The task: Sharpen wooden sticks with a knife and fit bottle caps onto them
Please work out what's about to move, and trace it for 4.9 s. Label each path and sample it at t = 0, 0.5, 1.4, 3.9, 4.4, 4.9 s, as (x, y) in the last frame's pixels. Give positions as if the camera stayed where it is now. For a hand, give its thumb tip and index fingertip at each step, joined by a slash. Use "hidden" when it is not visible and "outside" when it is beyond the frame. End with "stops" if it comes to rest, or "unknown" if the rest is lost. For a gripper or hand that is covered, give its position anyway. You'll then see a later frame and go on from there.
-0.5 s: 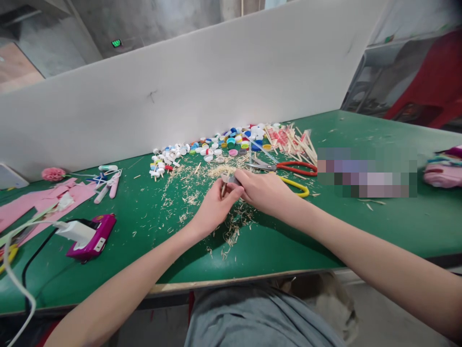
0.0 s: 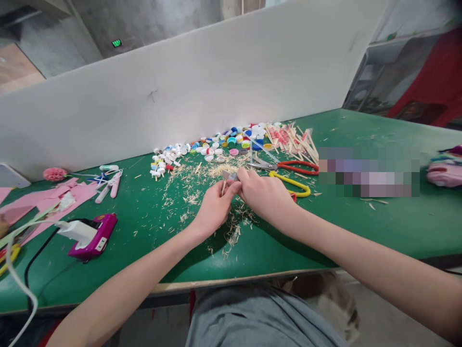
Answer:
right hand: (239, 182)/(242, 181) (235, 185)/(241, 183) (241, 174)/(252, 178) (233, 185)/(241, 184) (237, 184)/(243, 184) (239, 177)/(249, 179)

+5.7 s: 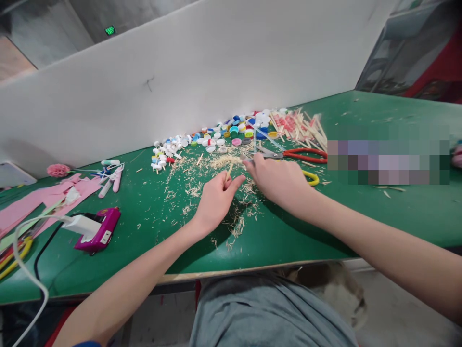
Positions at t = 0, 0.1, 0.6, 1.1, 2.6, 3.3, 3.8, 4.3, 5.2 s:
thin wooden stick: (227, 177) (224, 177) (225, 184) (225, 182) hidden hidden (214, 195) (230, 188) (229, 184)
red utility knife: (256, 167) (262, 161) (244, 174) (264, 182) hidden hidden hidden (256, 178) (265, 176)
left hand: (245, 174)/(224, 190) (243, 171)/(223, 188) (243, 172)/(236, 181) (244, 173)/(233, 186) unknown
right hand: (247, 165)/(256, 167) (250, 160)/(261, 163) (238, 176)/(246, 175) (244, 177)/(248, 175) (245, 174)/(257, 178) (242, 176)/(254, 181) (242, 164)/(253, 167) (240, 175)/(252, 182) (246, 177)/(249, 181)

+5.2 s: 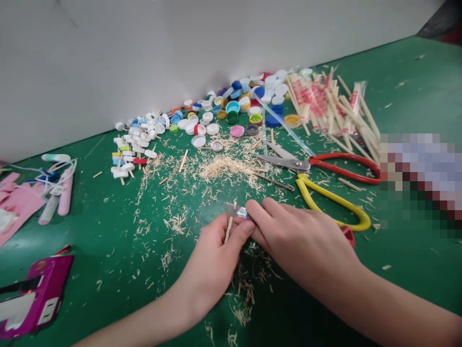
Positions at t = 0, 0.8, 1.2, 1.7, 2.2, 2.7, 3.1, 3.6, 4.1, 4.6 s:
thin wooden stick: (227, 234) (230, 228) (230, 230) (229, 231) (230, 236) (230, 235) (229, 263) (235, 241) (236, 235) (242, 247)
red utility knife: (287, 222) (279, 217) (270, 224) (268, 224) (269, 225) (292, 231) (304, 222) (278, 223) (298, 227) (294, 208)
left hand: (254, 216)/(251, 233) (250, 215)/(237, 241) (251, 217)/(242, 238) (262, 227)/(240, 237) (260, 224)/(248, 238) (258, 217)/(245, 239) (260, 220)/(238, 245) (264, 221)/(250, 233) (263, 216)/(253, 233) (266, 204)/(249, 227)
right hand: (254, 217)/(259, 223) (251, 212)/(262, 214) (248, 223)/(260, 224) (246, 224)/(259, 223) (245, 226)/(259, 229) (265, 220)/(260, 226) (262, 213)/(267, 204) (251, 222)/(261, 222) (262, 215)/(266, 222) (264, 201)/(273, 199)

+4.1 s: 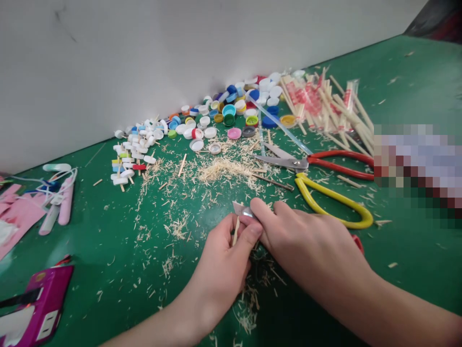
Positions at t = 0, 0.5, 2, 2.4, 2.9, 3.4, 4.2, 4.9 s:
thin wooden stick: (235, 238) (241, 250) (243, 233) (240, 235) (240, 237) (246, 238) (240, 239) (243, 243)
red utility knife: (297, 227) (292, 207) (288, 222) (286, 223) (284, 221) (292, 215) (285, 225) (284, 229)
left hand: (262, 217)/(253, 235) (263, 204)/(249, 229) (268, 220)/(259, 227) (271, 218)/(262, 230) (270, 216)/(256, 231) (269, 216)/(252, 249) (267, 220)/(255, 242) (265, 218)/(260, 246)
right hand: (260, 216)/(265, 223) (262, 202)/(271, 199) (255, 218)/(269, 218) (265, 217)/(268, 218) (260, 218)/(262, 214) (262, 203)/(271, 203) (268, 218)/(272, 227) (276, 224)/(272, 228)

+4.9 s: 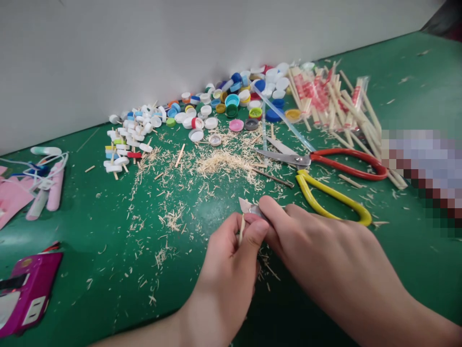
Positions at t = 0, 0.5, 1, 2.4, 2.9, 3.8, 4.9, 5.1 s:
thin wooden stick: (241, 236) (247, 245) (198, 234) (209, 169) (212, 158) (206, 173) (256, 204) (265, 204)
red utility knife: (285, 224) (323, 190) hidden (262, 202) (261, 207) (269, 205) (262, 190) (262, 190)
left hand: (266, 212)/(259, 240) (272, 223)/(258, 252) (226, 197)/(219, 186) (214, 186)/(213, 193) (214, 185)/(216, 191) (210, 185)/(212, 192) (184, 105)/(186, 111) (206, 105)/(205, 99)
right hand: (277, 218)/(272, 223) (295, 183)/(304, 190) unknown

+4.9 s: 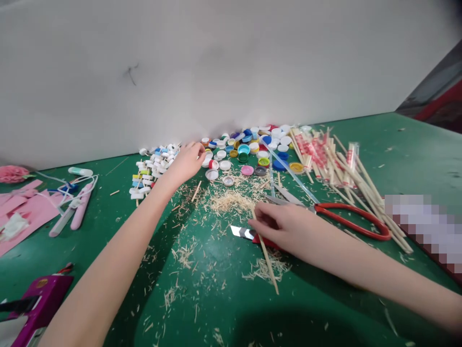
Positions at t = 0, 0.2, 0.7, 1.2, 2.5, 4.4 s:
thin wooden stick: (265, 251) (273, 253) (274, 253) (277, 255) (268, 291) (268, 291)
left hand: (205, 152)/(205, 155) (222, 152)/(221, 146) (221, 153)/(223, 152) (224, 153)/(226, 147) (239, 275)/(233, 253) (234, 281)/(229, 265)
right hand: (248, 220)/(265, 229) (249, 220)/(264, 229) (250, 225)/(263, 233) (254, 227)/(266, 235) (301, 220)/(301, 225) (242, 210)/(253, 224)

